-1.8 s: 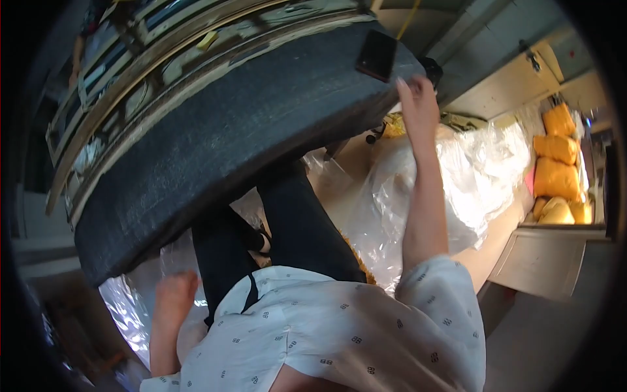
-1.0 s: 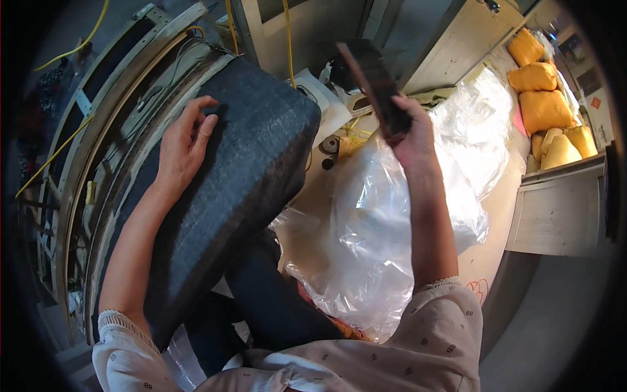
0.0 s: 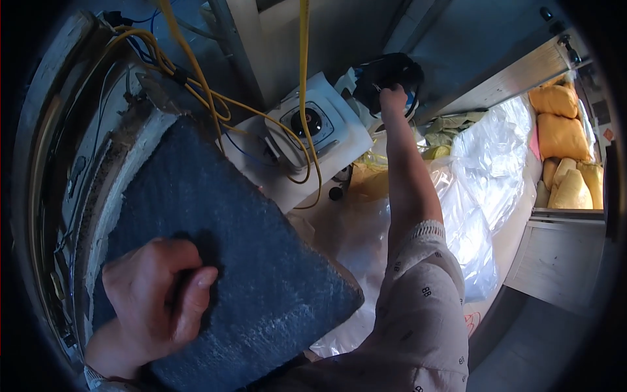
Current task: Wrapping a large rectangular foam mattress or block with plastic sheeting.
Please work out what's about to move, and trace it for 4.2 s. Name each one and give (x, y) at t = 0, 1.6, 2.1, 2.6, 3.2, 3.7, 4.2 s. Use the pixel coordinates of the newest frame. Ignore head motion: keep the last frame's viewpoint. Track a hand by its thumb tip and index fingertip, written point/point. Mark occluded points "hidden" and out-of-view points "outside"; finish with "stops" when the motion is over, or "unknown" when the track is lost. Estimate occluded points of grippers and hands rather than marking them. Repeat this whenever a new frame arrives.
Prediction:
large clear plastic sheet: hidden outside outside hidden hidden outside (157, 371)
left hand: (210, 272)/(191, 267) outside outside unknown
right hand: (386, 91)/(391, 86) (267, 340)/(261, 329) outside outside outside unknown

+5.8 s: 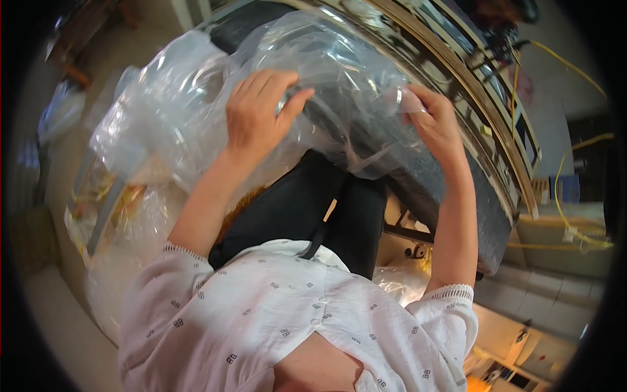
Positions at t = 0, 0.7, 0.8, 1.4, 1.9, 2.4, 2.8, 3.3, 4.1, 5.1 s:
large clear plastic sheet: (313, 98) (331, 119) (337, 122) (244, 88) (405, 202) (425, 194) (430, 194) (433, 204) (432, 202) (462, 255)
large clear plastic sheet: hidden hidden hidden hidden hidden hidden hidden (389, 304) (387, 309) (405, 323)
left hand: (310, 101)/(295, 73) (426, 103)/(439, 103) (436, 110)/(445, 108) unknown
right hand: (402, 98)/(399, 107) (435, 112)/(423, 129) (435, 119)/(425, 131) (409, 203)/(411, 193) (493, 339)/(502, 335) (496, 238)/(514, 242) (504, 243)/(507, 239) (416, 292)/(413, 292) (398, 321)/(396, 321) (420, 336)/(421, 335)

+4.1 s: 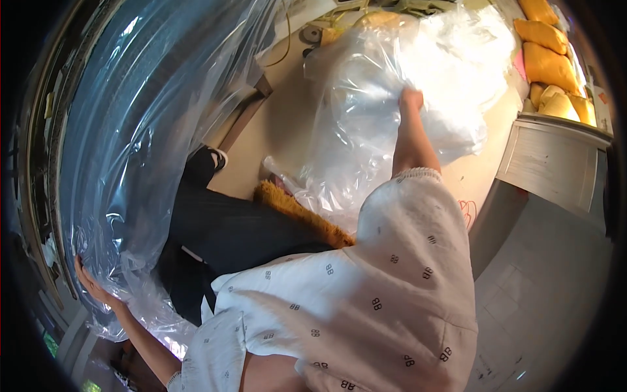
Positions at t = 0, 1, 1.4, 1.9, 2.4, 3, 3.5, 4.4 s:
large clear plastic sheet: (142, 137) (130, 171) stops
large clear plastic sheet: (377, 108) (379, 139) (397, 165) (373, 172) (344, 154) (376, 223) (381, 222) (264, 161)
left hand: (83, 269)/(76, 255) (70, 247)/(57, 233) (346, 163)/(347, 137) (304, 163)/(294, 161) (236, 115)/(230, 123) (301, 177)/(273, 116) (382, 200)/(364, 141) (59, 165)/(80, 135)
right hand: (406, 89)/(406, 91) (430, 96)/(427, 95) (429, 117)/(425, 117) (385, 122)/(381, 131) (480, 120)/(464, 114) (463, 96)/(425, 99) (407, 250)/(326, 191) (329, 172)/(317, 151)

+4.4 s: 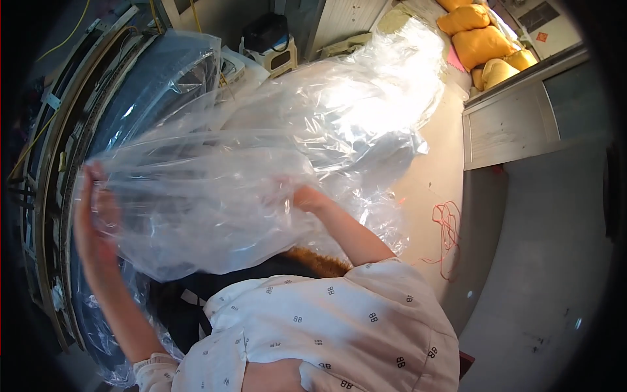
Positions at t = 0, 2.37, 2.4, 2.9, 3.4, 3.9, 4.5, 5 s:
large clear plastic sheet: (220, 186) (163, 348) (160, 349) (146, 348) (142, 359) (142, 353) (177, 313) (151, 296)
left hand: (95, 176)/(106, 167) (143, 366)/(133, 360) (130, 359)/(122, 354) (83, 326)/(83, 323) (106, 374)/(107, 376) (102, 374)/(102, 373) (93, 353)/(93, 353) (92, 347)/(91, 347)
right hand: (277, 198)/(267, 186) (124, 315)/(103, 316) (124, 317)/(103, 318) (99, 316)/(84, 317) (83, 271)/(92, 272) (90, 282)/(93, 273) (274, 183)/(272, 181) (288, 52)/(296, 46)

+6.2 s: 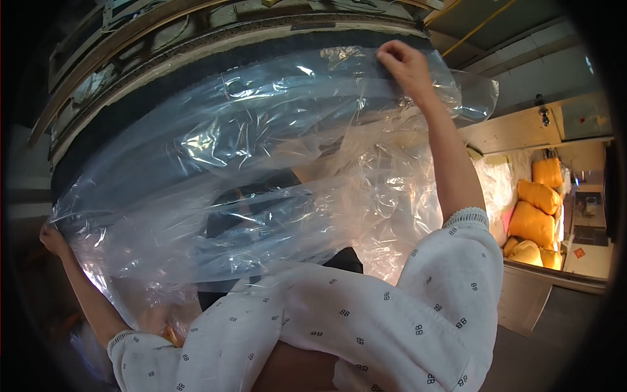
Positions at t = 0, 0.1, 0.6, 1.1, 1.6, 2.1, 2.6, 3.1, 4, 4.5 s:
large clear plastic sheet: (255, 191) (254, 183) (235, 184) (219, 156) (211, 147) (199, 149) (239, 146) (291, 163) (311, 146) (272, 163)
left hand: (44, 230)/(43, 229) (38, 249)/(39, 243) (40, 276)/(38, 270) (57, 152)/(57, 150) (63, 134)/(60, 142) (45, 163)/(49, 159) (42, 174)/(40, 175) (70, 147)/(70, 138) (140, 118)/(138, 123) (133, 160)/(131, 168)
right hand: (383, 54)/(383, 54) (362, 57)/(365, 56) (392, 23)/(390, 18) (417, 32)/(417, 30) (417, 23)/(424, 25) (433, 25)/(429, 24) (399, 53)/(403, 38) (472, 98)/(477, 100) (475, 75)/(471, 71) (390, 76)/(387, 74)

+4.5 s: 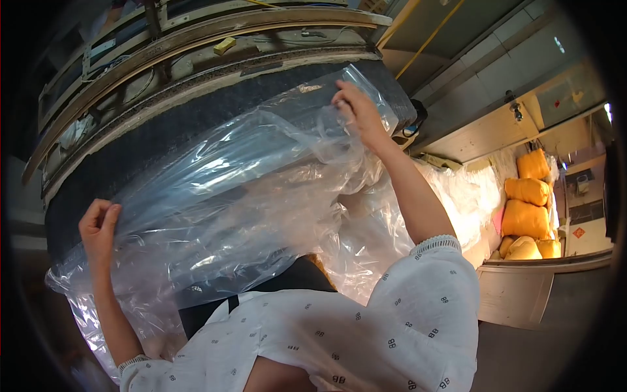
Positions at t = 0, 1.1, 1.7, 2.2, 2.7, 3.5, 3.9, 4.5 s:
large clear plastic sheet: (230, 206) (217, 213) (209, 186) (204, 183) (209, 194) (205, 187) (202, 183) (195, 185)
left hand: (113, 207)/(112, 214) (76, 285)/(77, 279) (67, 153)/(67, 153) (61, 182)/(62, 181) (53, 243)/(55, 239) (64, 161)/(65, 160) (63, 161)/(63, 171) (64, 168)/(60, 170)
right hand: (342, 106)/(338, 103) (328, 51)/(327, 50) (334, 47)/(337, 48) (332, 56)/(340, 57) (323, 59)/(322, 52) (330, 49)/(331, 48) (332, 46)/(345, 48) (339, 42)/(344, 55)

